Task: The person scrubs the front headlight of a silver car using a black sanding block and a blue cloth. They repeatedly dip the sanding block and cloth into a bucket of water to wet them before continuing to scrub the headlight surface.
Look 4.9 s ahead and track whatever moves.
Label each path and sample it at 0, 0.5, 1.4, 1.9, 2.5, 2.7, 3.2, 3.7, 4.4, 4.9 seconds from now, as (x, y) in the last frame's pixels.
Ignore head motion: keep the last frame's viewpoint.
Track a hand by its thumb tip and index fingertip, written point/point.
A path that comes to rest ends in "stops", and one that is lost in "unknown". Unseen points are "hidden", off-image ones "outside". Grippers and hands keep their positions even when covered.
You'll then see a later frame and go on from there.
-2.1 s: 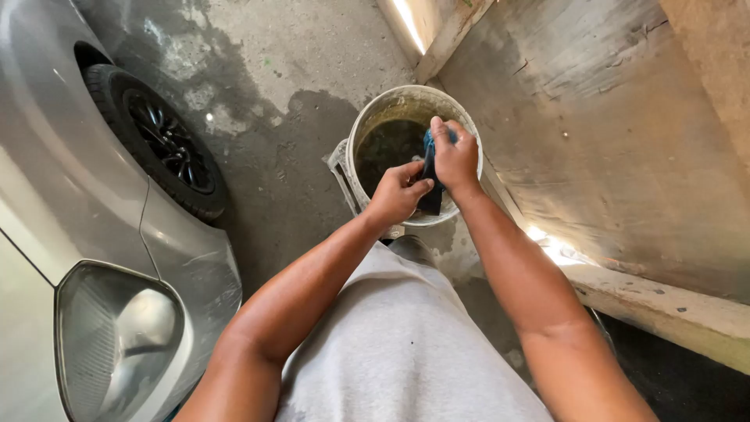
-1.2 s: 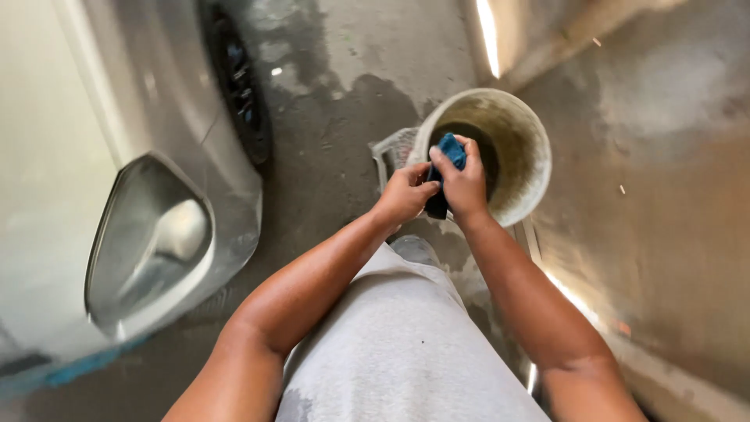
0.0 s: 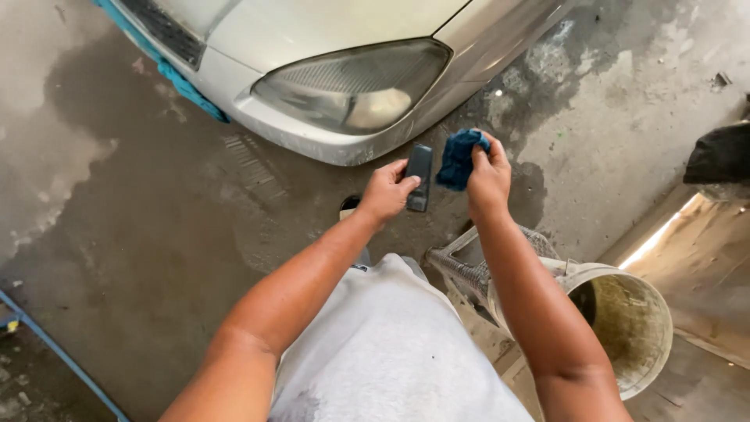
black sanding block: (418, 178) (349, 123) (343, 64) (330, 15) (326, 58) (331, 66) (388, 122) (399, 163) (414, 79) (408, 68)
small blue cloth: (461, 159) (460, 65) (390, 45) (343, 56) (328, 57) (335, 56) (385, 51) (414, 90) outside outside
left hand: (418, 180)/(423, 168) (349, 124)/(352, 113) (343, 65)/(343, 53) (328, 15)/(337, 5) (331, 37)/(341, 50) (333, 53)/(340, 69) (357, 66)/(373, 55) (386, 113)/(411, 109) outside outside
right hand: (476, 143)/(473, 132) (467, 54)/(477, 47) (371, 92)/(372, 55) (347, 76)/(337, 56) (337, 50)/(338, 49) (344, 60)/(344, 59) (398, 117)/(399, 112) (403, 159)/(406, 153) (409, 85)/(426, 77) (386, 49)/(425, 61)

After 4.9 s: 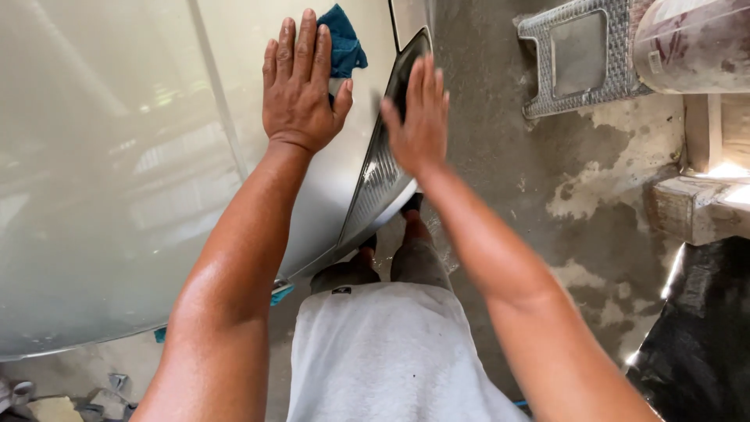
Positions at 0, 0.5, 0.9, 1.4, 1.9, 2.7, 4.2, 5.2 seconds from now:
black sanding block: (424, 91) (409, 94) (401, 105) (406, 91) (417, 69) (395, 101) hidden (399, 109)
right hand: (384, 104)/(422, 62) (397, 104)/(399, 80) (398, 120)/(401, 97) (409, 98)/(409, 75) (412, 84)/(407, 64) (401, 111)/(393, 90) (407, 90)/(406, 69) (402, 121)/(394, 102)

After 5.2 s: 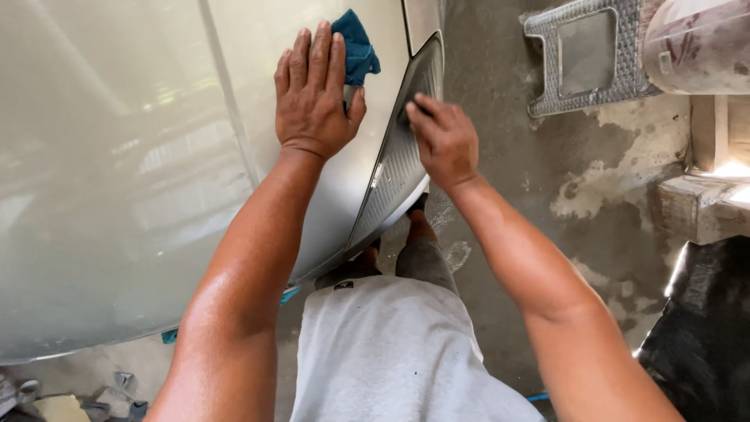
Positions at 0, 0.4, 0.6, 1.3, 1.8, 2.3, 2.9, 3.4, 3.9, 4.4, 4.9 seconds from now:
black sanding block: (412, 114) (414, 119) (444, 67) (449, 99) (455, 81) (452, 68) (443, 118) (450, 95) (452, 81) (448, 124) (515, 183)
small blue cloth: (354, 50) (354, 49) (354, 48) (353, 46) (355, 48) (351, 39) (350, 50) (353, 50) (356, 47) (357, 47) (444, 5)
left hand: (358, 87)/(336, 31) (356, 87)/(334, 31) (359, 89)/(337, 32) (358, 86)/(336, 29) (358, 85)/(335, 28) (357, 88)/(334, 30) (355, 87)/(333, 31) (358, 90)/(336, 37) (358, 88)/(336, 32) (364, 94)/(341, 39) (469, 87)/(458, 43)
right hand: (415, 126)/(408, 107) (416, 125)/(417, 104) (435, 66)/(439, 45) (441, 98)/(445, 80) (448, 78)/(449, 62) (444, 73)/(447, 56) (445, 114)/(446, 103) (444, 91)/(445, 77) (445, 78)/(445, 64) (443, 120)/(444, 106) (514, 171)/(512, 161)

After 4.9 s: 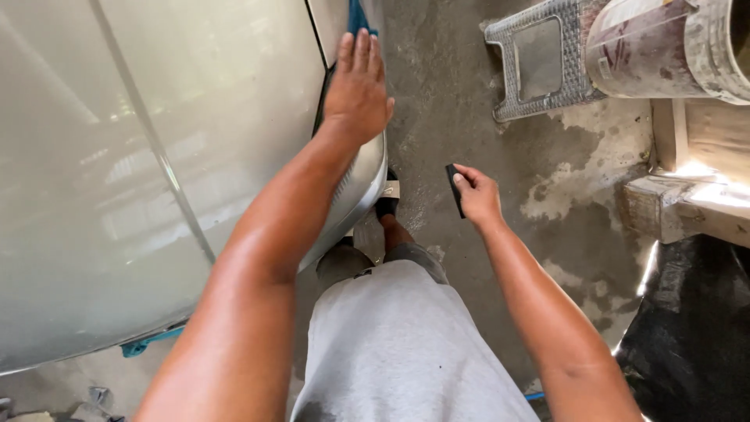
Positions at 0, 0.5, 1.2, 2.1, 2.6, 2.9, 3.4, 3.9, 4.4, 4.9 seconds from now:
black sanding block: (456, 191) (445, 189) (339, 161) (336, 154) (325, 162) (334, 161) (347, 159) (359, 158) (362, 150) (341, 136)
small blue cloth: (360, 23) (344, 107) (201, 68) stops
left hand: (393, 100)/(379, 59) (345, 157)/(352, 124) (253, 121)/(214, 72) stops
right hand: (454, 179)/(453, 170) (445, 175)/(443, 166) (340, 173)/(340, 159) (335, 158)/(333, 139) (333, 165)/(320, 152) (337, 139)/(321, 119) (333, 145)/(323, 131) (351, 149)/(356, 131) (354, 147)/(359, 132) (343, 147)/(337, 128)

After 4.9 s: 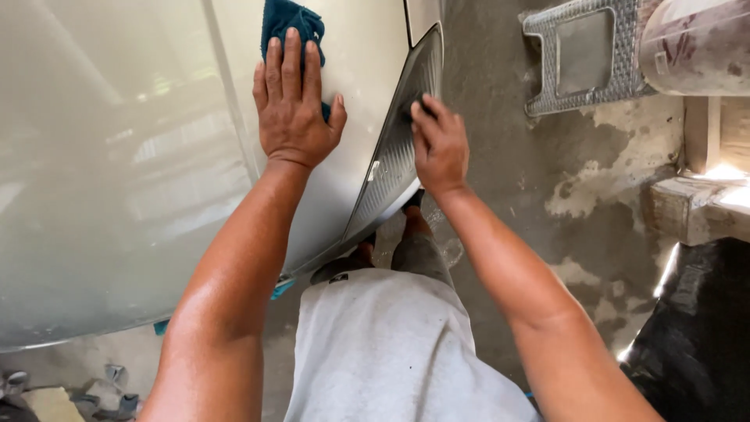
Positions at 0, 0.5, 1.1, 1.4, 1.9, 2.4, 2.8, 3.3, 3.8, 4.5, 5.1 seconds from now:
black sanding block: (420, 114) (412, 139) (490, 175) (511, 166) (521, 162) (495, 190) (421, 276) (417, 332) (450, 344) (492, 351) (503, 364)
small blue cloth: (293, 33) (292, 35) (431, 23) (445, 70) (439, 22) (388, 219) (388, 306) (381, 351) (406, 364) (449, 375) (455, 384)
left hand: (337, 95)/(308, 42) (336, 97)/(306, 43) (442, 96)/(448, 42) (446, 138)/(438, 113) (442, 92)/(451, 51) (391, 223)/(392, 200) (402, 276)/(408, 256) (401, 332)/(405, 319) (433, 346)/(433, 335) (472, 349)/(473, 348) (479, 359)/(476, 353)
right hand: (419, 125)/(417, 105) (414, 154)/(409, 136) (490, 169)/(482, 149) (512, 158)/(504, 140) (520, 154)/(516, 137) (496, 184)/(495, 162) (422, 277)/(424, 258) (421, 329)/(422, 318) (456, 333)/(453, 323) (500, 336)/(491, 325) (488, 364)/(496, 353)

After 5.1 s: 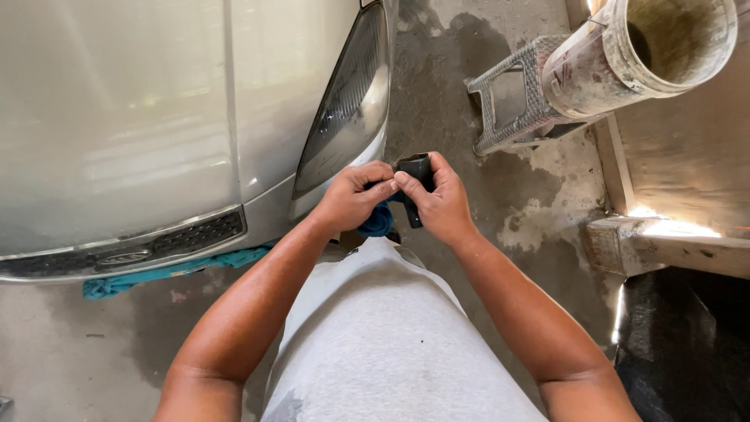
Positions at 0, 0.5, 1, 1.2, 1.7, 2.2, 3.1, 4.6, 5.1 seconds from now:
black sanding block: (415, 188) (416, 191) (411, 190) (407, 190) (404, 184) (385, 173) (451, 148) outside outside
small blue cloth: (376, 219) (379, 220) (373, 216) (372, 214) (366, 207) (349, 195) (422, 144) (723, 63) (725, 32)
left hand: (395, 184)/(394, 187) (394, 183)/(390, 184) (393, 189)/(389, 186) (389, 188)/(385, 186) (387, 183)/(379, 182) (368, 166)/(364, 166) (427, 168)/(444, 137) outside outside
right hand: (400, 175)/(408, 175) (402, 178)/(408, 173) (396, 173)/(404, 172) (395, 177)/(400, 171) (393, 170)/(396, 165) (377, 154)/(379, 151) (451, 134)/(450, 132) outside (735, 36)/(739, 14)

